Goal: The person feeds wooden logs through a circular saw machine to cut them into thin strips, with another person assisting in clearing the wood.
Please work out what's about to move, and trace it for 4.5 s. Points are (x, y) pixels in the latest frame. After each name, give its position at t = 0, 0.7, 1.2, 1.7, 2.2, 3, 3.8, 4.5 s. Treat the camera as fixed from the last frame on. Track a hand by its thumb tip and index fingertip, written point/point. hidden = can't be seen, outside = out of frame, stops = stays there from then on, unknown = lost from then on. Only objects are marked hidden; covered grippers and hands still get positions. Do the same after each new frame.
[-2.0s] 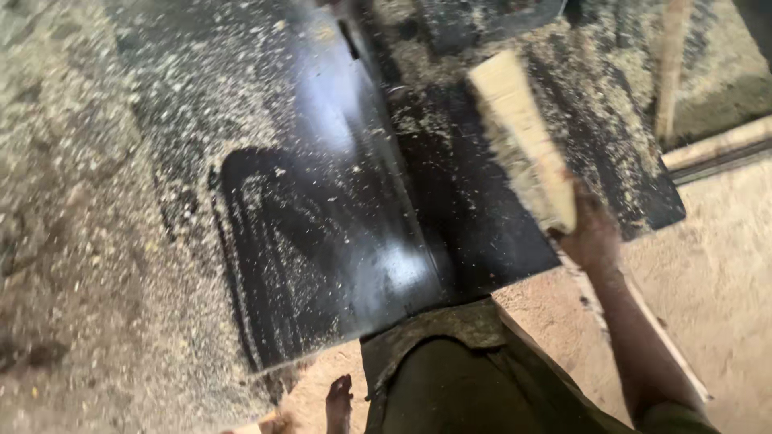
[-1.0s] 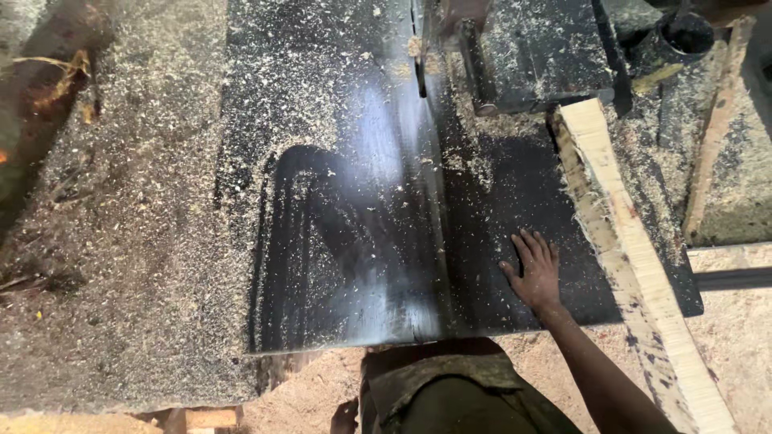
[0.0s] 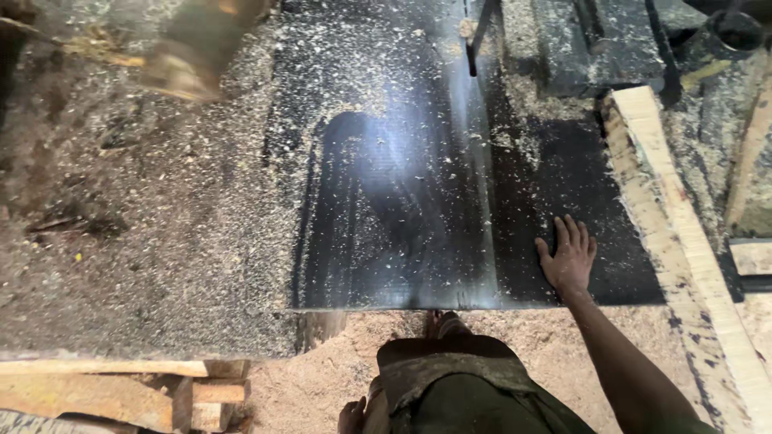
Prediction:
slender dark log with orange marks: (205, 42) (205, 42) (205, 42) (205, 42) (205, 42) (205, 42) (459, 121) (471, 166)
left hand: (371, 385)/(366, 394) (365, 375)/(359, 382) (376, 365)/(371, 374) (378, 363)/(373, 375) (336, 366)/(333, 371) (443, 154)/(412, 132) (461, 209)/(421, 183) (472, 265)/(436, 233)
right hand: (538, 239)/(560, 216) (537, 236)/(559, 212) (554, 228)/(577, 208) (546, 211)/(570, 189) (547, 227)/(571, 209) (513, 177)/(534, 161) (473, 179)/(481, 185) (484, 222)/(484, 226)

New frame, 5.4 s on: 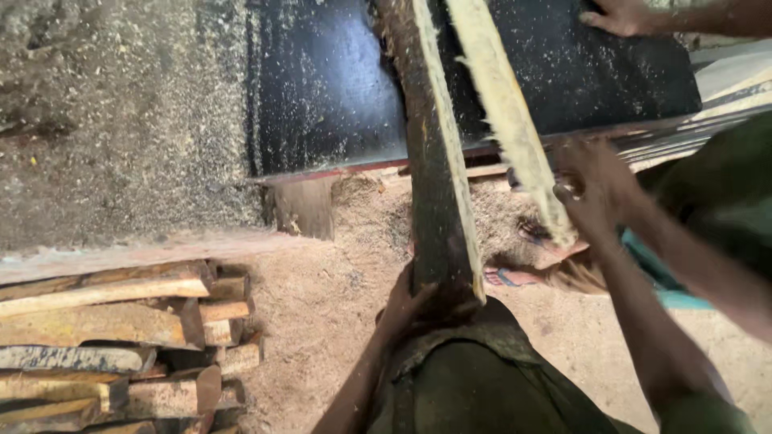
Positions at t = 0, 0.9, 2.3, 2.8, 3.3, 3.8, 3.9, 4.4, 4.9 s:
slender dark log with orange marks: (434, 151) outside hidden hidden outside (411, 14) (414, 25) (423, 62) (421, 117)
narrow reddish bark slab: (507, 115) (494, 76) (530, 106) (513, 96) (591, 55) stops
left hand: (433, 286)/(418, 257) (427, 91)/(412, 83) (376, 316)/(368, 323) (365, 295)/(365, 298) (396, 197)/(379, 185) (430, 77)/(394, 78) (431, 78)/(400, 80) (439, 114)/(399, 110) (446, 186)/(410, 172)
right hand: (512, 221)/(547, 200) (439, 87)/(467, 50) (527, 209)/(581, 175) (523, 188)/(540, 169) (461, 128)/(487, 78) (441, 93)/(461, 82) (440, 86)/(458, 83) (446, 130)/(467, 115) (460, 201)/(469, 179)

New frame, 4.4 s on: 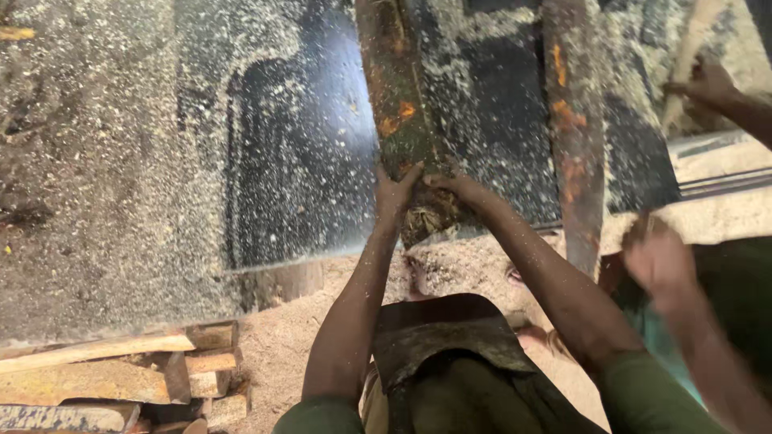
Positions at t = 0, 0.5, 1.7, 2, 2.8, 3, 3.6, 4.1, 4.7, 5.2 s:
slender dark log with orange marks: (402, 115) (400, 180) (378, 96) outside outside outside outside (426, 52) (425, 68) (453, 112)
pale curved plank with flared end: hidden hidden (487, 202) (497, 218) (547, 145) (554, 153) (568, 131) stops
left hand: (420, 168)/(380, 157) (429, 248)/(391, 227) (431, 163)/(414, 137) (486, 188)/(461, 174) (447, 236)/(438, 216) (351, 271)/(342, 259) (455, 287)/(445, 259) (409, 140)/(403, 139) (421, 123)/(425, 131) (446, 183)/(445, 179)
right hand: (428, 182)/(451, 158) (443, 266)/(454, 231) (560, 345)/(576, 326) (559, 380)/(572, 365) (565, 251)/(588, 211) (571, 253)/(616, 216) (458, 246)/(471, 203) (418, 109)/(457, 49) (427, 135)/(463, 74) (455, 195)/(491, 133)

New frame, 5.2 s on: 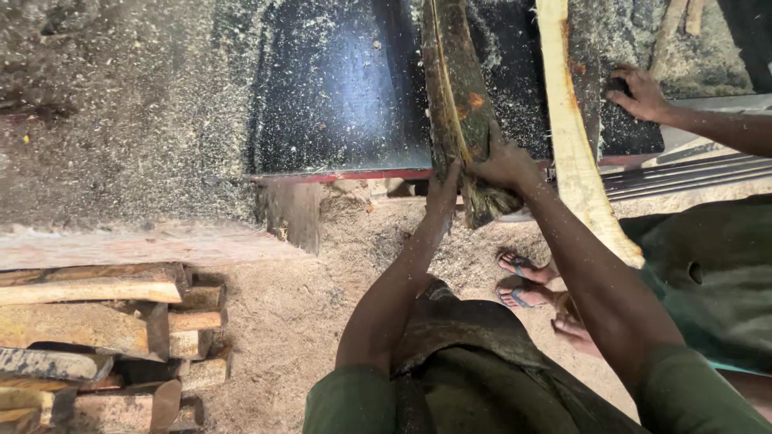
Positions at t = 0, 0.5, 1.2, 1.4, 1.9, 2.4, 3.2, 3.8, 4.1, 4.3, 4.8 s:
slender dark log with orange marks: (464, 102) (474, 161) (560, 225) (563, 193) (579, 208) hidden hidden hidden hidden hidden hidden
thin pale wood strip: hidden (450, 185) (402, 235) (401, 264) (450, 257) (535, 254) (633, 47) (519, 57) (519, 57) (519, 57) hidden
left hand: (456, 163)/(453, 164) (452, 237)/(448, 239) (401, 273)/(421, 287) (416, 278)/(439, 285) (470, 353)/(475, 333) (340, 388)/(324, 400) (346, 331)/(342, 341) (347, 340)/(345, 351) (367, 367)/(370, 379) (357, 340)/(359, 351) (333, 300)/(334, 309)
right hand: (464, 171)/(499, 119) (490, 262)/(519, 199) (654, 377)/(644, 314) (603, 333)/(623, 278) (475, 272)/(484, 245) (525, 322)/(550, 284) (604, 160)/(641, 134) (346, 190)/(338, 162) (311, 223)/(273, 198) (388, 51)/(381, 21) outside

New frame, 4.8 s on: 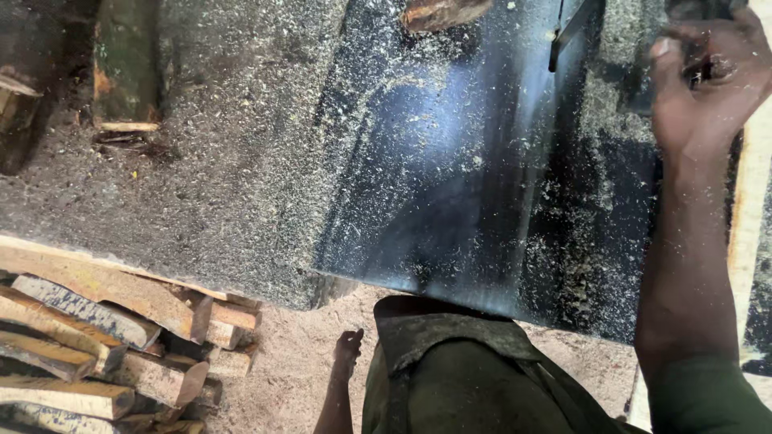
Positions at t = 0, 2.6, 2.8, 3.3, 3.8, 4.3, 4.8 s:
thick curved log: (444, 13) (444, 13) (444, 13) (444, 13) (587, 49) (576, 17) (572, 70)
left hand: (366, 325)/(364, 330) (357, 364)/(352, 367) (354, 356)/(348, 357) (397, 267)/(391, 256) (494, 122)/(473, 120) (503, 114)/(485, 112) (494, 152)/(475, 145)

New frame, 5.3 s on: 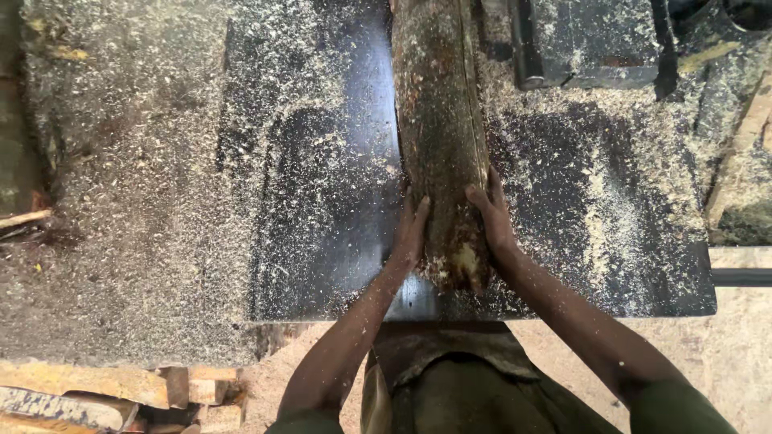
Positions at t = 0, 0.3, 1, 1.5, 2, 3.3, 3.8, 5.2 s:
thick curved log: (442, 139) (445, 162) (412, 237) (398, 248) (340, 82) hidden hidden (420, 85)
wide dark bark slab with orange spots: hidden hidden (490, 204) (522, 232) (500, 210) (345, 227) (247, 119) (239, 76)
left hand: (425, 198)/(409, 187) (429, 218)/(411, 202) (387, 355)/(412, 338) (423, 408)/(398, 362) (350, 131)/(299, 117) (368, 337)/(367, 330) (288, 167)/(244, 163) (413, 107)/(365, 84)
right hand: (470, 190)/(489, 167) (473, 211)/(491, 186) (484, 350)/(520, 285) (474, 385)/(449, 354) (499, 239)/(523, 185) (426, 328)/(422, 298) (509, 353)/(510, 333) (449, 119)/(470, 104)

